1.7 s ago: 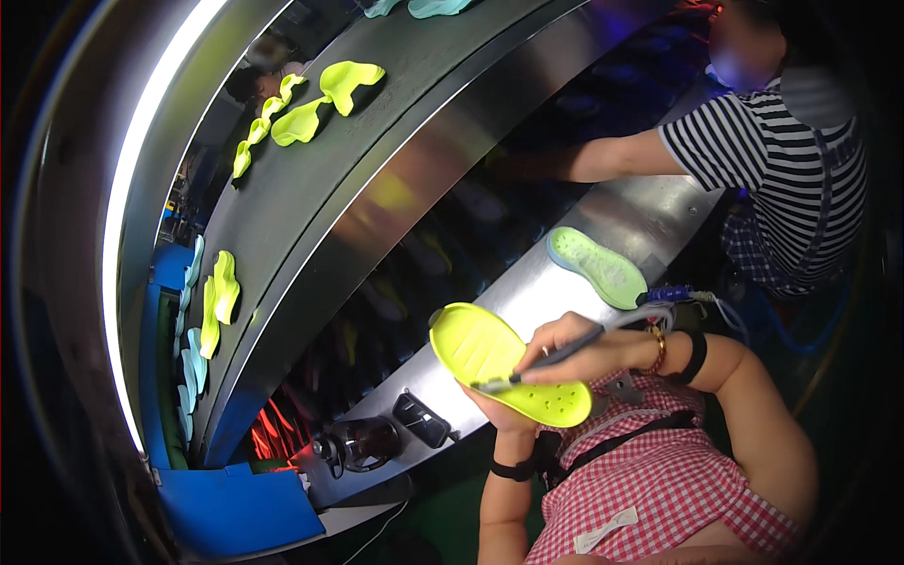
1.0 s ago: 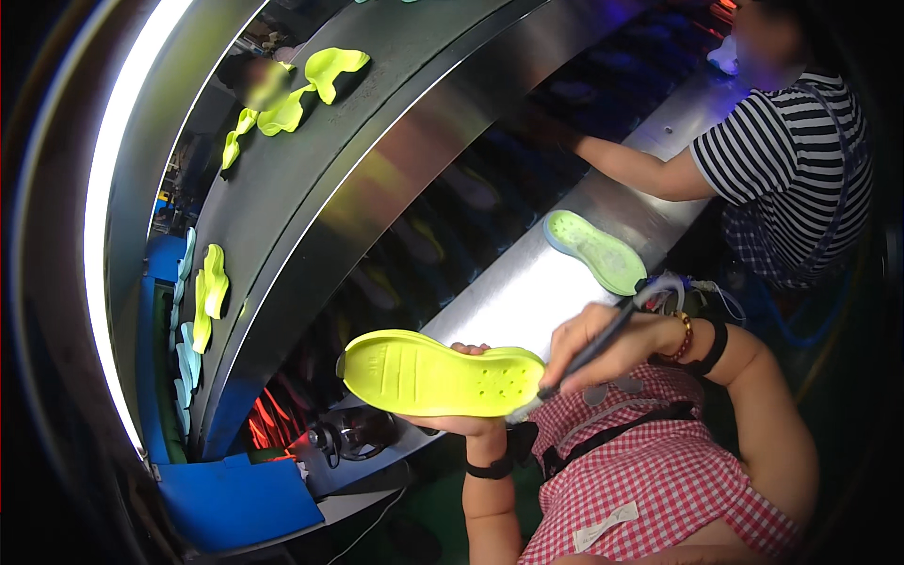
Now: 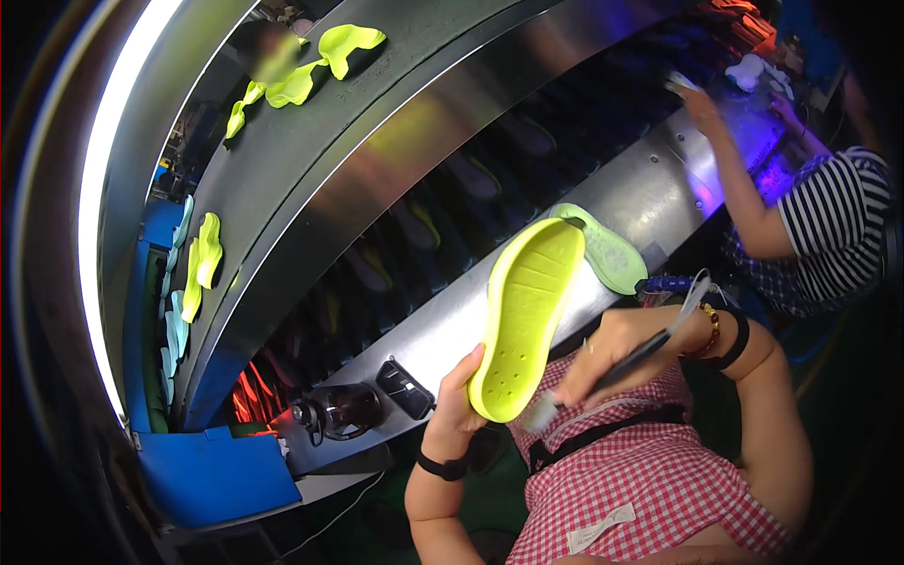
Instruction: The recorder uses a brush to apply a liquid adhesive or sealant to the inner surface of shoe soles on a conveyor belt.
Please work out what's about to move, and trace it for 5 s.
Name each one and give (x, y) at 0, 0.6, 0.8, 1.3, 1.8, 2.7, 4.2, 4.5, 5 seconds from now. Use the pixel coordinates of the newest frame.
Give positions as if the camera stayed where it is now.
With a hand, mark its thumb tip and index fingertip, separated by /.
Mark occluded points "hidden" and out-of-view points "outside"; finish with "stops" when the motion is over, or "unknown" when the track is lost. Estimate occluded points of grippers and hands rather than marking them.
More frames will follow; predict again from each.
black-handled glue brush: (607, 377) (608, 342) (630, 352) (629, 342) (569, 347) (530, 319) (628, 242) (629, 242) (627, 259)
neon yellow shoe sole: (525, 318) (529, 351) (521, 359) (492, 355) (515, 319) (502, 325) (270, 168) (274, 152) (263, 164)
left hand: (476, 344)/(516, 331) (462, 374)/(504, 366) (454, 393)/(495, 373) (435, 401)/(473, 370) (467, 364)/(500, 338) (482, 351)/(508, 329) (291, 175)/(237, 201) (288, 163)/(240, 169) (299, 143)/(291, 131)
right hand: (595, 404)/(572, 399) (608, 357)/(584, 355) (626, 375)/(602, 373) (630, 360)/(606, 350) (558, 367)/(543, 356) (526, 341)/(520, 309) (656, 228)/(632, 232) (655, 228)/(633, 234) (651, 243)/(628, 249)

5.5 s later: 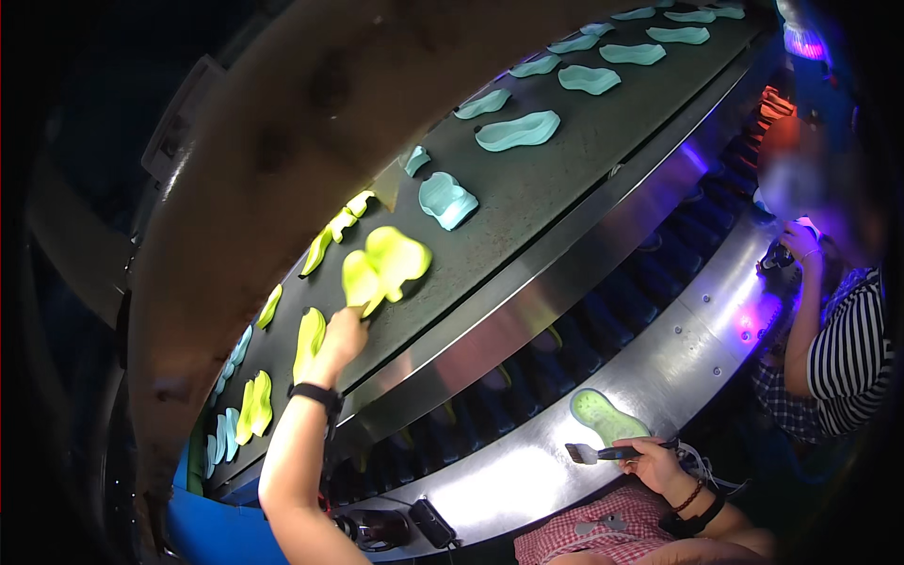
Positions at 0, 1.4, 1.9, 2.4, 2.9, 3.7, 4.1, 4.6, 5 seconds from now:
black-handled glue brush: (613, 453) (608, 438) (567, 464) (526, 470) (558, 506) (560, 521) (577, 512) (564, 505) (561, 516)
neon yellow shoe sole: (362, 280) (350, 555) (534, 494) (533, 493) (513, 505) (482, 501) (471, 506) (473, 492) (476, 485)
left hand: (365, 325)/(367, 306) (381, 554)/(383, 519) (477, 483)/(525, 453) (484, 488)/(517, 457) (462, 497)/(504, 468) (430, 515)/(460, 470) (415, 521)/(439, 475) (444, 518)/(472, 477) (460, 510)/(485, 480)
right hand: (635, 443)/(617, 446) (607, 439)/(602, 432) (560, 473)/(553, 463) (518, 481)/(516, 470) (549, 521)/(540, 511) (547, 537)/(534, 529) (566, 530)/(552, 522) (563, 507)/(554, 503) (552, 530)/(539, 522)

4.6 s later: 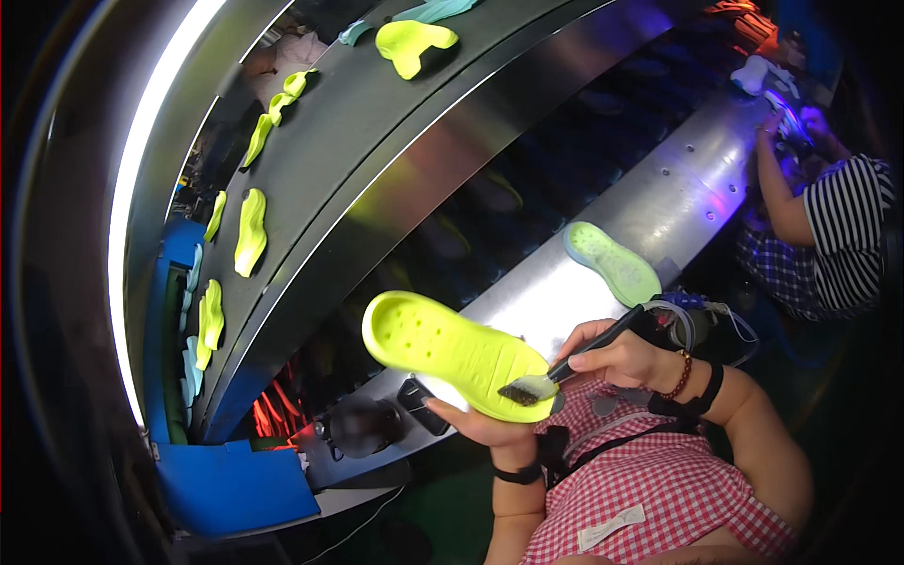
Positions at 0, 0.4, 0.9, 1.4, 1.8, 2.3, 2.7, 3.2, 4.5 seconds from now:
black-handled glue brush: (573, 360) (575, 374) (592, 396) (617, 378) (609, 374) (611, 357) (559, 352) (574, 364) (610, 352)
neon yellow shoe sole: (460, 353) (462, 344) (457, 335) (563, 357) (558, 365) (503, 368) (536, 364) (518, 367) (474, 334)
left hand: (429, 401)/(453, 338) (446, 387)/(470, 340) (430, 377)/(463, 331) (520, 367)/(552, 351) (515, 381)/(544, 366) (472, 365)/(510, 334) (483, 371)/(515, 327) (458, 382)/(488, 325) (463, 387)/(496, 332)
right hand: (573, 363)/(561, 358) (568, 395)/(550, 386) (585, 420)/(566, 413) (617, 395)/(591, 403) (639, 366)/(619, 382) (609, 377)/(585, 367) (555, 364)/(542, 354) (570, 384)/(554, 377) (603, 384)/(583, 376)

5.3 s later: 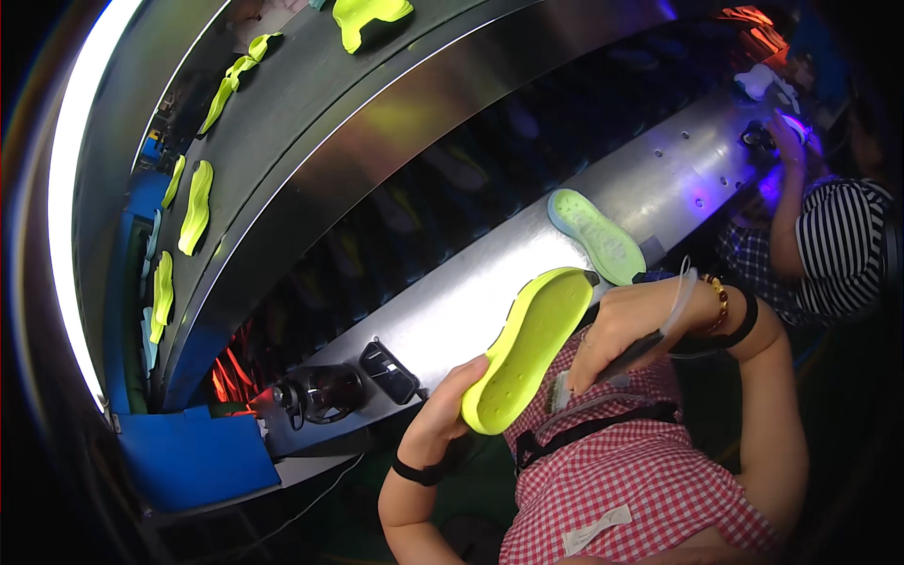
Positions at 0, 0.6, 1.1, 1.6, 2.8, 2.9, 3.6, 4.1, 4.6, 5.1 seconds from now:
black-handled glue brush: (600, 371) (629, 331) (559, 338) (557, 320) (554, 280) (555, 290) (624, 246) (642, 242) (629, 229) (585, 261)
neon yellow shoe sole: (528, 349) (513, 362) (524, 324) (507, 310) (489, 303) (486, 303) (257, 121) stops
neon yellow shoe sole: (367, 17) (367, 17) (367, 17) (367, 17) (367, 17) (367, 17) (367, 17) (355, 26) (376, 265) (548, 302)
left hand: (491, 356)/(521, 350) (450, 401)/(485, 373) (470, 368)/(508, 343) (468, 352)/(501, 328) (461, 350)/(489, 322) (460, 350)/(487, 321) (228, 179)/(253, 149) (359, 65)/(353, 75) (387, 356)/(387, 288) (462, 285)/(509, 249)
right hand: (601, 382)/(575, 387) (623, 357)/(598, 355) (562, 366)/(543, 357) (550, 331)/(537, 322) (560, 275)/(540, 270) (555, 286)/(536, 280) (654, 226)/(629, 231) (640, 252)/(635, 231) (627, 235)/(618, 219) (581, 270)/(567, 259)

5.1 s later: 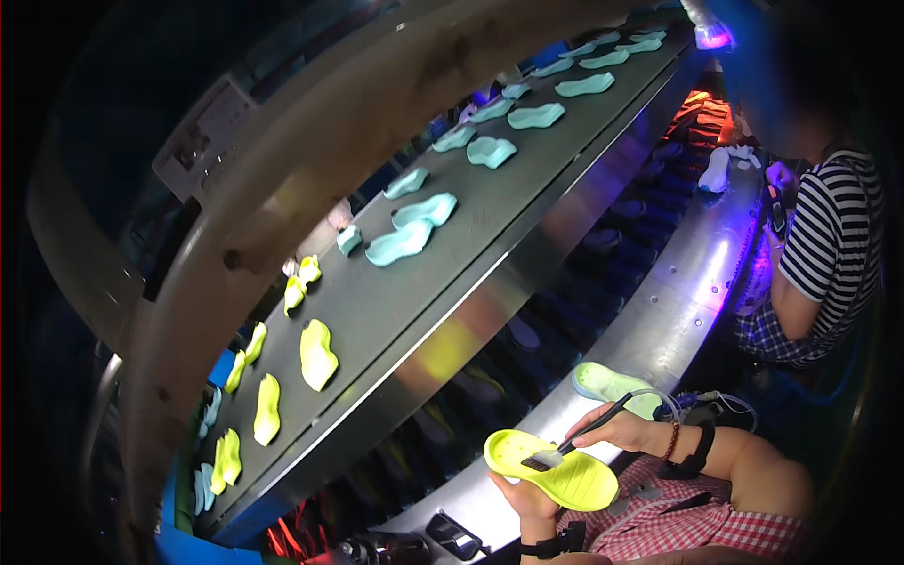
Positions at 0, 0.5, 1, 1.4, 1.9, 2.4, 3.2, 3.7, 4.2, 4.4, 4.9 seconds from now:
black-handled glue brush: (579, 434) (562, 432) (590, 486) (574, 473) (588, 472) (592, 455) (583, 466) (605, 472) (626, 446) (637, 443) (598, 445)
neon yellow shoe sole: (554, 472) (566, 479) (529, 484) (537, 484) (500, 485) (487, 484) (487, 443) (561, 443) (570, 467) (561, 473) (552, 472)
left hand: (486, 471)/(520, 438) (500, 482)/(537, 447) (478, 500)/(509, 461) (477, 493)/(509, 452) (443, 517)/(462, 464) (421, 511)/(452, 459) (471, 492)/(494, 453) (522, 472)/(548, 455) (536, 488)/(561, 476) (526, 496)/(552, 484) (510, 482)/(549, 450)
right hand: (576, 442)/(565, 436) (557, 443)/(550, 439) (592, 495)/(580, 490) (569, 492)/(556, 488) (588, 489)/(570, 486) (589, 472)/(576, 468) (580, 478)/(566, 474) (609, 484)/(592, 489) (631, 454)/(610, 465) (637, 451)/(617, 461) (598, 460)/(584, 455)

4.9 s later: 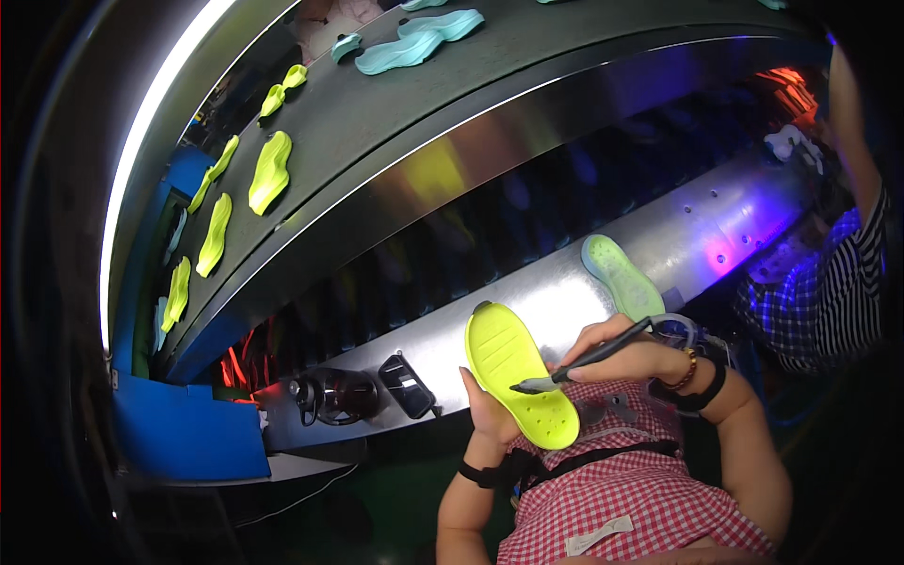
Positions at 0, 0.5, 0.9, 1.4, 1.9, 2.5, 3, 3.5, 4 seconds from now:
black-handled glue brush: (582, 362) (589, 397) (586, 378) (605, 377) (617, 378) (653, 358) (660, 341) (635, 306) (604, 329)
neon yellow shoe sole: (520, 373) (487, 376) (467, 373) (461, 377) (549, 330) (569, 368) (536, 349) (554, 329) (556, 309)
left hand: (467, 364)/(522, 340) (430, 384)/(474, 341) (418, 388)/(454, 336) (398, 403)/(446, 336) (503, 365)/(541, 343) (528, 374)/(555, 364) (484, 379)/(519, 361) (517, 361)/(550, 346) (549, 331)/(561, 316)
right hand: (576, 381)/(563, 367) (584, 418)/(570, 411) (574, 401)/(560, 388) (597, 403)/(581, 395) (607, 409)/(586, 398) (649, 379)/(629, 373) (658, 362)/(637, 347) (623, 310)/(616, 297) (597, 346)/(596, 319)

